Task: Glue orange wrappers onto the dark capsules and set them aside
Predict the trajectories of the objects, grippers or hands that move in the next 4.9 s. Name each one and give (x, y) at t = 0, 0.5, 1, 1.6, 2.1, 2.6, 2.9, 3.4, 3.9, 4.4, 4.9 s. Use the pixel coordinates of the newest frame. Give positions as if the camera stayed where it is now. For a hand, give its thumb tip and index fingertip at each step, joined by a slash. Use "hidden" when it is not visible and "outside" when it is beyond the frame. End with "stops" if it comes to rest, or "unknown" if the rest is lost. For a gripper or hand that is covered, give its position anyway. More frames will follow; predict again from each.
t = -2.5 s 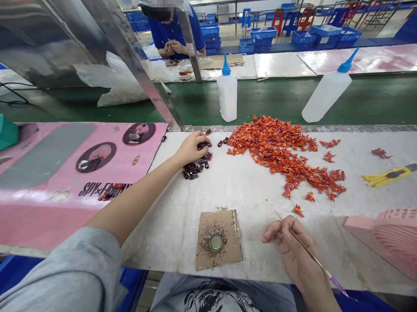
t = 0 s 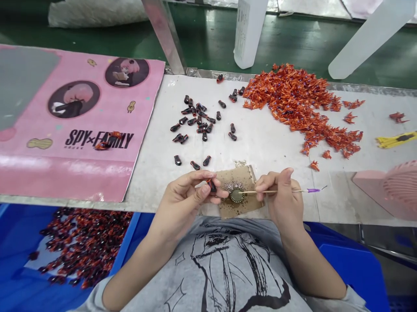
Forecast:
thin wooden glue stick with purple end: (281, 192) (288, 204) (292, 205) (289, 203) (290, 201) (341, 194) (371, 185) (330, 168) (299, 211) (302, 215) (283, 212)
dark capsule: (212, 185) (227, 193) (231, 193) (233, 194) (233, 195) (231, 195) (231, 194) (251, 200) (253, 194) (257, 193) (253, 191)
orange wrapper: hidden hidden hidden hidden hidden hidden hidden (304, 154) (262, 191) (270, 192) (258, 191)
left hand: (219, 187)/(214, 176) (235, 193)/(228, 184) (238, 191)/(231, 184) (238, 193)/(233, 186) (235, 193)/(234, 185) (233, 193)/(231, 186) (233, 192)/(228, 180) (260, 201)/(254, 194) (260, 195)/(258, 189) (257, 194)/(265, 191) (256, 191)/(257, 184)
right hand: (291, 164)/(258, 193) (293, 180)/(250, 202) (293, 183)/(251, 203) (293, 179)/(250, 200) (294, 179)/(252, 200) (340, 167)/(305, 177) (353, 156)/(336, 155) (299, 158)/(293, 159) (265, 198)/(264, 191) (269, 198)/(271, 188) (253, 204)/(256, 186)

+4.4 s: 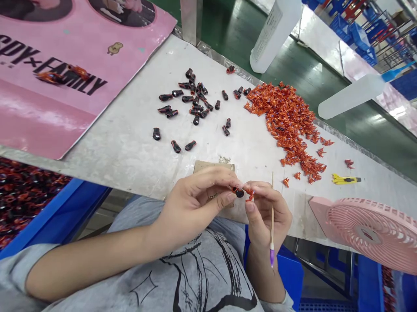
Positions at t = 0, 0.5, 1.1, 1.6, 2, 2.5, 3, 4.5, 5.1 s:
thin wooden glue stick with purple end: (272, 221) (257, 215) (250, 216) (253, 205) (251, 201) (242, 205) (273, 206) (265, 208) (257, 221)
dark capsule: (238, 192) (234, 188) (226, 197) (228, 178) (225, 177) (219, 177) (42, 54) (79, 66) (79, 66)
orange wrapper: (250, 193) (238, 189) (229, 196) (232, 179) (228, 177) (222, 178) (60, 53) (79, 64) (79, 64)
dark capsule: (156, 133) (156, 133) (156, 133) (156, 133) (156, 133) (156, 133) (156, 133) (193, 187) (202, 192)
left hand: (237, 192)/(247, 191) (237, 189)/(241, 183) (222, 185)/(239, 202) (227, 178)/(232, 172) (227, 171)/(226, 182) (232, 177)/(222, 181) (79, 71)/(80, 80) (204, 187)/(205, 181) (210, 195)/(213, 184)
right hand: (247, 199)/(251, 190) (228, 201)/(239, 185) (229, 197)/(222, 194) (226, 186)/(227, 175) (220, 188)/(236, 161) (210, 178)/(223, 193) (281, 186)/(253, 163) (256, 184)/(224, 198) (234, 193)/(210, 205)

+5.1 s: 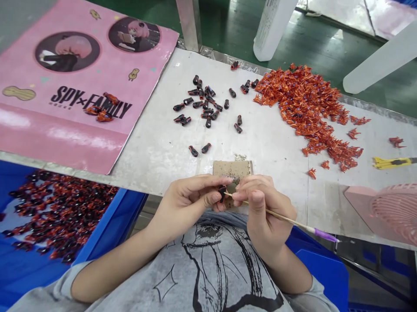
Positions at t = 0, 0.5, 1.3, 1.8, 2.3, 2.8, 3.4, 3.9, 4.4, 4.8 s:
thin wooden glue stick with purple end: (281, 218) (288, 221) (285, 207) (285, 206) (284, 208) (310, 209) (329, 187) (284, 221) (280, 228) (268, 231)
dark capsule: (222, 192) (225, 193) (226, 193) (226, 194) (226, 195) (226, 196) (233, 201) (246, 214) (230, 226) (232, 207)
orange wrapper: (311, 173) (311, 173) (311, 173) (311, 173) (311, 173) (311, 173) (314, 175) (260, 200) (270, 210) (240, 207)
left hand: (230, 194)/(232, 184) (233, 199)/(233, 187) (235, 195)/(240, 186) (235, 194)/(239, 189) (239, 193)/(235, 191) (234, 191)/(231, 194) (236, 196)/(236, 199) (250, 212)/(254, 213) (233, 223)/(243, 220) (237, 207)/(241, 205)
right hand: (253, 190)/(231, 204) (258, 193)/(234, 203) (264, 183)/(238, 201) (263, 183)/(236, 199) (263, 185)/(239, 201) (305, 188)/(266, 187) (312, 175)/(311, 173) (256, 204)/(262, 214) (269, 238)/(261, 208) (230, 232)/(241, 201)

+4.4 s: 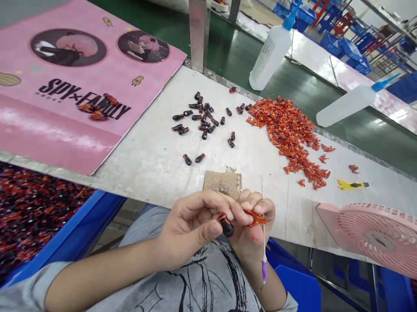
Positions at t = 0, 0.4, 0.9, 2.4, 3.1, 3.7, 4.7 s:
thin wooden glue stick with purple end: (263, 232) (254, 234) (251, 227) (257, 227) (259, 253) (253, 223) (248, 211)
dark capsule: (226, 226) (226, 212) (222, 207) (226, 212) (228, 225) (231, 207) (220, 188)
orange wrapper: (255, 218) (230, 213) (226, 207) (230, 213) (234, 226) (230, 208) (222, 187)
left hand: (227, 225)/(235, 223) (229, 213)/(232, 212) (233, 207)/(226, 209) (227, 212)/(223, 226) (230, 233)/(234, 243) (228, 205)/(218, 214) (213, 192)/(218, 192)
right hand: (255, 239)/(248, 216) (222, 235)/(233, 208) (217, 214)/(223, 199) (227, 219)/(227, 202) (227, 246)/(231, 233) (225, 219)/(226, 201) (224, 205)/(225, 183)

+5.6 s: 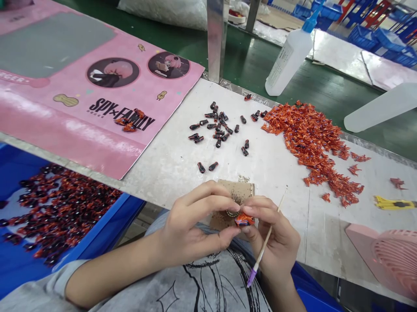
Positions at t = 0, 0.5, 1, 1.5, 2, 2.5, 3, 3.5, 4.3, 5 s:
thin wooden glue stick with purple end: (267, 237) (273, 245) (296, 235) (295, 249) (272, 220) (274, 210) (284, 236) (278, 223) (287, 239) (287, 233)
dark capsule: (243, 221) (207, 185) (147, 134) stops
orange wrapper: (245, 220) (209, 183) (148, 134) stops
dark capsule: (199, 140) (199, 140) (199, 140) (198, 138) (198, 159) (216, 207) (226, 220) (229, 220) (229, 218) (231, 221)
left hand: (240, 222)/(241, 213) (204, 184)/(209, 190) (151, 132)/(153, 140) (195, 147)/(203, 138) (197, 155)/(210, 155) (223, 206)/(220, 196) (233, 217)/(229, 207) (234, 215)/(229, 205) (234, 214)/(229, 207) (236, 221)/(233, 211)
right hand: (243, 225)/(242, 211) (250, 218)/(253, 201) (275, 211)/(276, 203) (295, 224)/(268, 209) (245, 210)/(237, 212) (257, 206)/(244, 212) (255, 225)/(239, 224) (250, 215)/(239, 220) (255, 227)/(239, 224) (259, 223)/(242, 220)

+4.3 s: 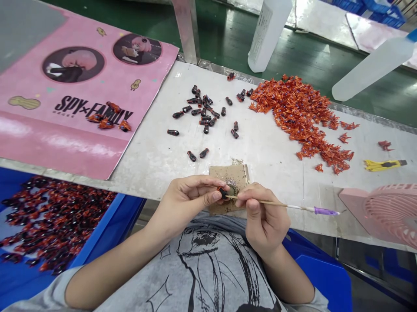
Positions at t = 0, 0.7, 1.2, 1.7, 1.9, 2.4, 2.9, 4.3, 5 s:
thin wooden glue stick with purple end: (283, 205) (282, 198) (282, 197) (289, 197) (409, 253) (312, 175) (316, 156) (319, 214) (285, 214)
dark capsule: (223, 194) (226, 197) (228, 198) (229, 197) (235, 192) (246, 171) hidden (266, 193) (252, 176)
orange wrapper: hidden hidden hidden hidden hidden hidden (309, 146) (292, 187) (263, 176)
left hand: (230, 191)/(225, 187) (233, 198)/(229, 189) (236, 197)/(231, 189) (238, 194)/(233, 188) (241, 188)/(238, 186) (250, 165)/(240, 170) unknown
right hand: (251, 199)/(235, 199) (254, 194)/(238, 195) (258, 192)/(239, 195) (272, 195)/(251, 194) (359, 208)/(348, 196) (306, 162)/(305, 162) (307, 153)/(307, 159) (298, 191)/(286, 176) (261, 192)/(263, 175)

